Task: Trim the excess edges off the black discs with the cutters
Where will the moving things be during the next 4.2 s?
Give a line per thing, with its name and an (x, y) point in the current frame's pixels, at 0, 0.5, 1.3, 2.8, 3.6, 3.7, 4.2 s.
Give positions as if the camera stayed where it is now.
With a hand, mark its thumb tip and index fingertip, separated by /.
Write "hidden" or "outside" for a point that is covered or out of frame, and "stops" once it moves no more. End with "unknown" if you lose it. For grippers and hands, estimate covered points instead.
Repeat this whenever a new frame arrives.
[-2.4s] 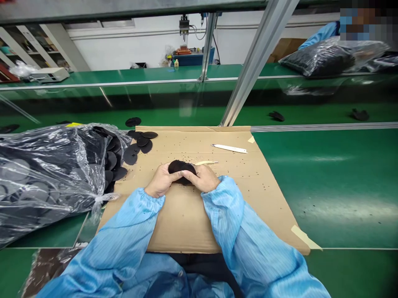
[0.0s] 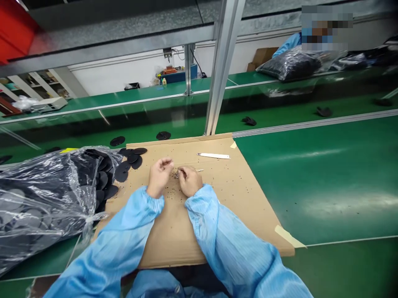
black curved disc assembly: (249, 121) (249, 121) (245, 123) (155, 171) stops
cream-handled cutters: (194, 171) (194, 171) (194, 171) (181, 171) stops
left hand: (173, 164)/(170, 160) (176, 181)/(176, 179) (178, 181)/(181, 179) (164, 173)/(163, 172) (165, 174)/(163, 173) (165, 174)/(164, 173) (164, 171)/(162, 169)
right hand: (179, 172)/(175, 172) (229, 143)/(227, 141) (243, 130)/(246, 127) (176, 176)/(177, 166) (177, 176)/(176, 169) stops

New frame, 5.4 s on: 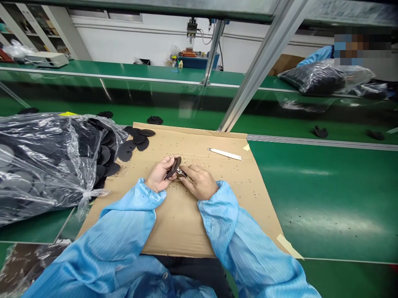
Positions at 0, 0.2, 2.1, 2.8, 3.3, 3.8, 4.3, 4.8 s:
black curved disc assembly: (174, 167) (174, 168) (180, 154) (178, 160) (179, 164) (180, 166) (180, 166) (178, 161)
cream-handled cutters: (181, 172) (182, 173) hidden hidden (205, 162) stops
black oval disc: (125, 154) (125, 154) hidden (187, 161) (188, 166) (190, 168) (190, 168) (182, 159)
left hand: (177, 159)/(177, 157) (177, 158)/(177, 158) (165, 149)/(168, 149) (183, 163)/(180, 154) (184, 165)/(183, 160) (185, 168)/(185, 162) (185, 168)/(185, 162) (178, 160)/(179, 160)

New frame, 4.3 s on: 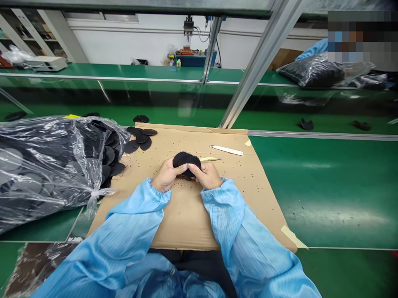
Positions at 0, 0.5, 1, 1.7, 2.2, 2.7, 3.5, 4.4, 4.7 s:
black curved disc assembly: (183, 164) (181, 159) (185, 162) (175, 154) (176, 116) (167, 121) stops
black oval disc: (193, 166) (185, 157) (186, 158) (180, 155) (178, 116) (169, 121) stops
black oval disc: (131, 147) (131, 147) (131, 147) (131, 147) hidden hidden (159, 143) (185, 167) (186, 168)
left hand: (190, 165)/(189, 159) (182, 157)/(183, 157) (186, 157)/(189, 165) (181, 154)/(180, 151) (182, 123)/(177, 108) (143, 146)/(139, 138) (157, 147)/(159, 149) (185, 167)/(185, 166) (185, 167)/(186, 165)
right hand: (188, 164)/(194, 178) (187, 168)/(185, 159) (191, 164)/(186, 161) (192, 163)/(190, 157) (193, 162)/(188, 160) (192, 161)/(187, 161) (195, 160)/(191, 157) (186, 164)/(187, 159) (185, 165)/(186, 160)

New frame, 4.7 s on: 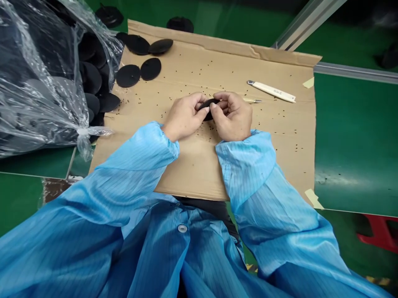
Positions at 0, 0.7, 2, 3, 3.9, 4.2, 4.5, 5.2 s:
left hand: (208, 108)/(208, 106) (208, 111)/(208, 107) (209, 105)/(208, 108) (219, 118)/(210, 107) (218, 110)/(210, 107) stops

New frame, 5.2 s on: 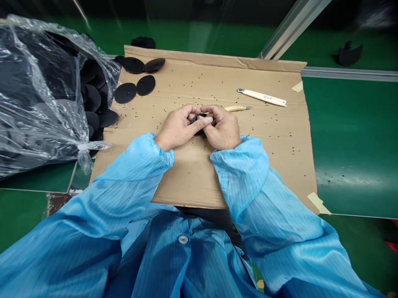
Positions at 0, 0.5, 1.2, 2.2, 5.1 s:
left hand: (208, 120)/(201, 117) (208, 120)/(201, 117) (200, 114)/(199, 117) (199, 114)/(199, 116) unknown

